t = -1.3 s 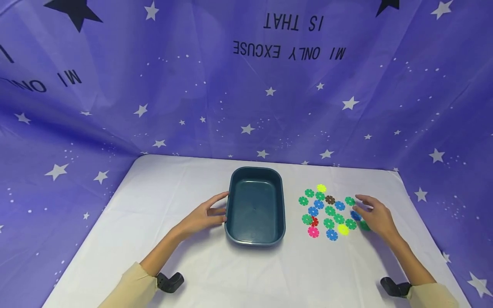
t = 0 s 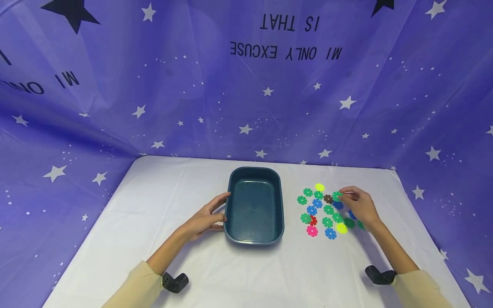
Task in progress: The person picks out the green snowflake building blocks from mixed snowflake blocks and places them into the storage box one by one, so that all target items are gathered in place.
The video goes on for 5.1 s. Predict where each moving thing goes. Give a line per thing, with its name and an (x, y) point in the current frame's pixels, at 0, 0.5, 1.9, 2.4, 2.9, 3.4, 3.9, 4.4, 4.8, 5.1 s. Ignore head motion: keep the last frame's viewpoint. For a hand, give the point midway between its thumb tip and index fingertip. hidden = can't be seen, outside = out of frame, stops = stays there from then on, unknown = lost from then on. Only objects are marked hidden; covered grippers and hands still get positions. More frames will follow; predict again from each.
green snowflake block: (337, 196) (287, 198) (238, 229) stops
green snowflake block: (306, 218) (306, 218) (306, 218) (306, 218) (306, 218) (306, 218) (305, 218) (279, 205) (254, 209) (244, 213)
right hand: (340, 195) (289, 197) (240, 226) (255, 215) (303, 211) (306, 218) (306, 217) (282, 203) (256, 207) (246, 210)

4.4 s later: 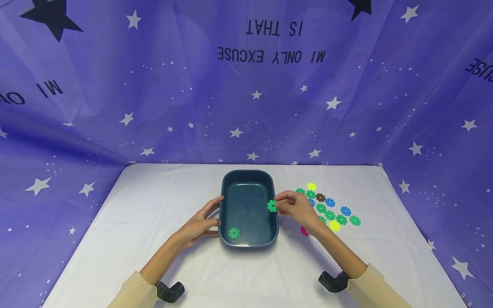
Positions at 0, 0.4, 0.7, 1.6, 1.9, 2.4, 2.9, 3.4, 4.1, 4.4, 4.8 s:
green snowflake block: (272, 206) (247, 211) (238, 216) (234, 221) stops
green snowflake block: (295, 200) (295, 200) (295, 200) (295, 200) (295, 200) (295, 199) (294, 199) (295, 199) (287, 195) (262, 194) (241, 201)
right hand: (275, 204) (249, 209) (240, 213) (237, 220) (241, 212) (285, 195) (295, 200) (295, 201) (288, 195) (263, 193) (242, 200)

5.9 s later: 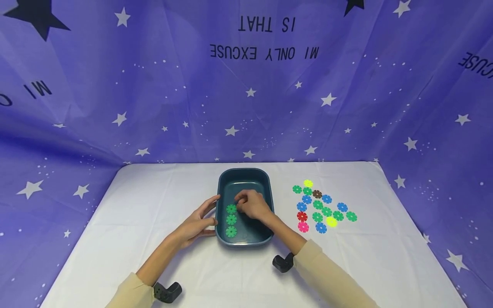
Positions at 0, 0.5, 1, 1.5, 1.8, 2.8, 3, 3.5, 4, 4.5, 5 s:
green snowflake block: (297, 189) (297, 189) (297, 188) (298, 188) (297, 189) (238, 196) (235, 197) (233, 199) stops
right hand: (236, 203) (279, 182) (296, 188) (297, 189) (296, 188) (238, 195) (236, 196) (234, 198) (237, 193) (290, 179) (308, 191)

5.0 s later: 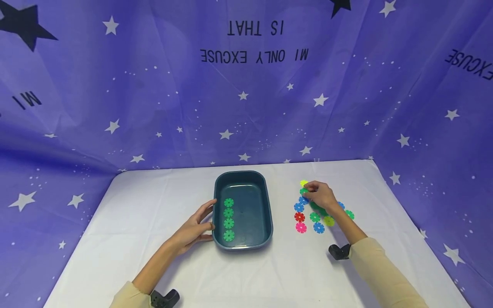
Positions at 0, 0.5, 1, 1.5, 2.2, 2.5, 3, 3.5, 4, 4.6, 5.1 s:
green snowflake block: (303, 192) (303, 192) (301, 191) (274, 184) (238, 180) (231, 184) (229, 190) stops
right hand: (304, 191) (304, 193) (302, 190) (275, 181) (238, 179) (232, 183) (231, 189) (229, 191) (231, 185) (270, 176) (322, 186)

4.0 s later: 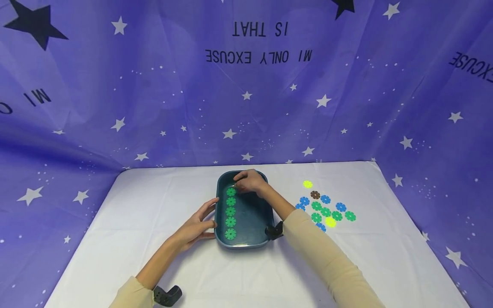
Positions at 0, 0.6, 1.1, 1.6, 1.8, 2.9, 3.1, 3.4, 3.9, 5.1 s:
green snowflake block: (350, 216) (350, 216) (350, 216) (350, 215) (350, 215) (333, 210) (312, 212) (280, 214) (245, 221) (242, 231)
right hand: (234, 184) (273, 176) (324, 187) (350, 213) (352, 216) (334, 209) (313, 210) (282, 213) (246, 219) (244, 228)

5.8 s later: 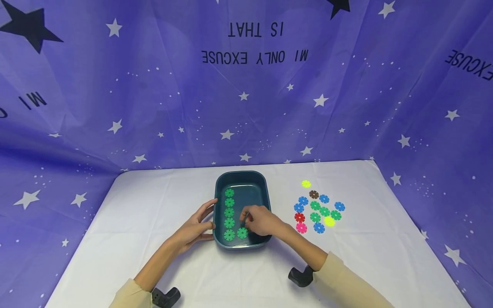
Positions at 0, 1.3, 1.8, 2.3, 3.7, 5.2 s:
green snowflake block: (336, 215) (336, 215) (336, 214) (336, 214) (246, 207) (242, 220)
right hand: (244, 224) (339, 216) (337, 217) (339, 216) (247, 205) (243, 210)

